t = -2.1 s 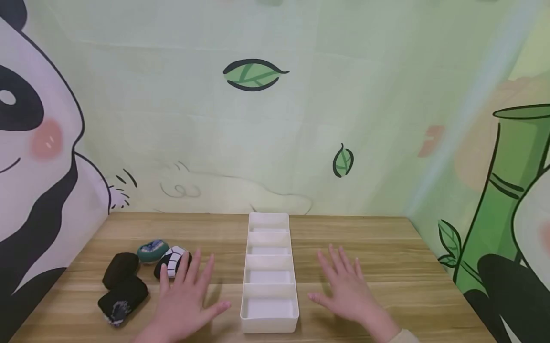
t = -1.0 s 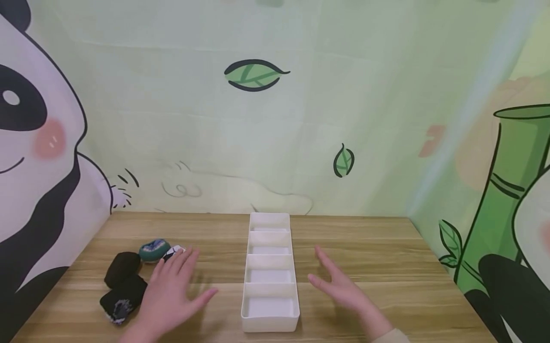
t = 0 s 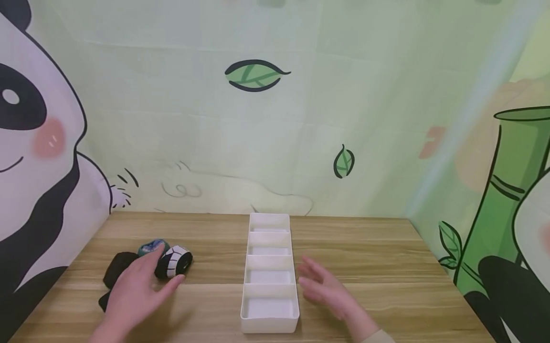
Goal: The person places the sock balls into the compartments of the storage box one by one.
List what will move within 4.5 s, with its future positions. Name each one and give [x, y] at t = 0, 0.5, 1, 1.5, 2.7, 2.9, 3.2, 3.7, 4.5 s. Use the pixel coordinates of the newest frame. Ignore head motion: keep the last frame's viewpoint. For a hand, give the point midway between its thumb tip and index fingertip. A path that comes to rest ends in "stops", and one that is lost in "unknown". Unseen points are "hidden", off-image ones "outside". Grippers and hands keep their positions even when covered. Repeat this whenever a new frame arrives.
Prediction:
black sock ball with gray pattern: [104, 302] [104, 302] [104, 302] [104, 302] [127, 299] [126, 299] [127, 300] [127, 300] [147, 285]
left hand: [179, 253] [166, 257] [150, 264] [143, 279] [142, 286] [143, 285] [144, 289] [144, 288] [158, 276]

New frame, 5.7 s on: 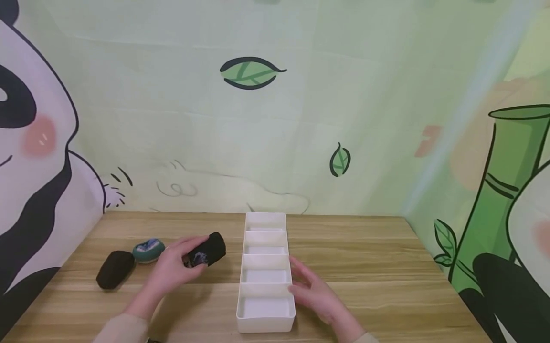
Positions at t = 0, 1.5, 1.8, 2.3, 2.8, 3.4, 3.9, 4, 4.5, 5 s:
black sock ball with gray pattern: [205, 252] [256, 221] [261, 217] [262, 217] [262, 220] [268, 226] stops
left hand: [209, 245] [255, 217] [259, 214] [261, 212] [260, 214] [260, 217] [261, 215] [261, 215] [260, 218] [255, 220]

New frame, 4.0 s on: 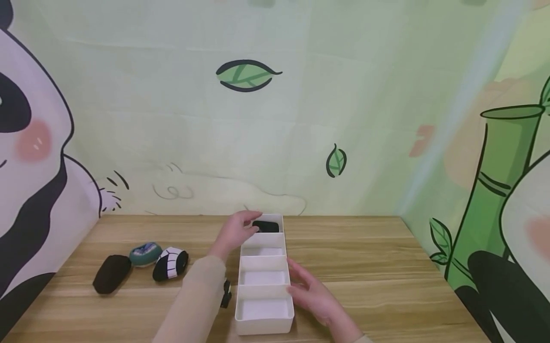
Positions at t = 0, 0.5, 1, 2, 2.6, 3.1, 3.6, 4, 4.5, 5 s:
left hand: [259, 217] [257, 219] [252, 221] [232, 227] [208, 233] [190, 236] [183, 243] [183, 247] [184, 250] [186, 251]

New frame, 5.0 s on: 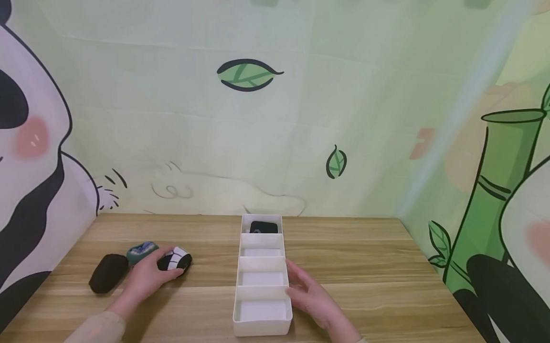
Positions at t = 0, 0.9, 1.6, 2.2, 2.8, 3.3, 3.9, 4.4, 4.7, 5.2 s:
black and white sock ball: [174, 262] [181, 265] [186, 263] [194, 253] [212, 243] [225, 235] [241, 233] [251, 231] [255, 232] [260, 237]
left hand: [184, 251] [190, 255] [194, 253] [201, 243] [216, 233] [229, 227] [244, 226] [253, 224] [258, 226] [262, 231]

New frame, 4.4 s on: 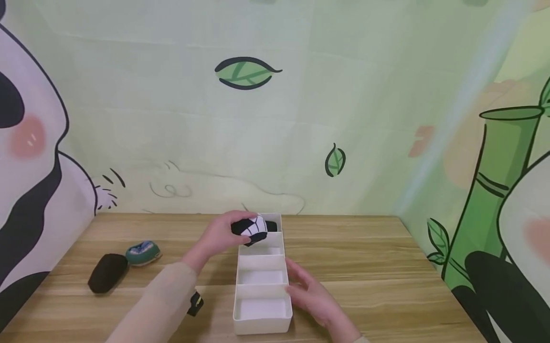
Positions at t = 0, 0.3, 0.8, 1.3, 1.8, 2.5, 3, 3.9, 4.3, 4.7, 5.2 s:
black and white sock ball: [250, 230] [255, 231] [259, 236] [261, 238] [257, 248] stops
left hand: [252, 223] [257, 225] [261, 230] [263, 232] [264, 231] [257, 228] [247, 224] [213, 219] [196, 223] [176, 225] [145, 226]

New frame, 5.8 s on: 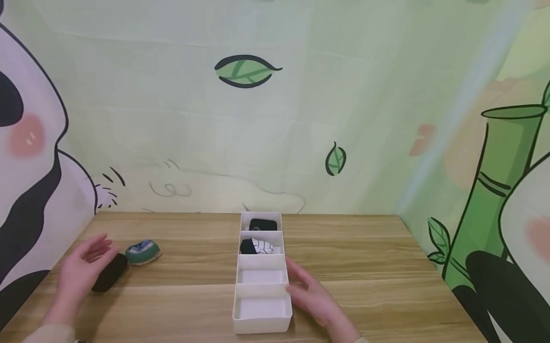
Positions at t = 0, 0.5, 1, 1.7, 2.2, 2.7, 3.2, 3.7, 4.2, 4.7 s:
plain dark brown sock ball: [111, 272] [111, 272] [111, 272] [111, 272] [108, 271] [107, 272] [98, 263] [107, 258] [128, 253] [156, 252]
left hand: [123, 236] [115, 240] [115, 244] [120, 248] [121, 253] [118, 253] [109, 247] [119, 242] [140, 239] [163, 238]

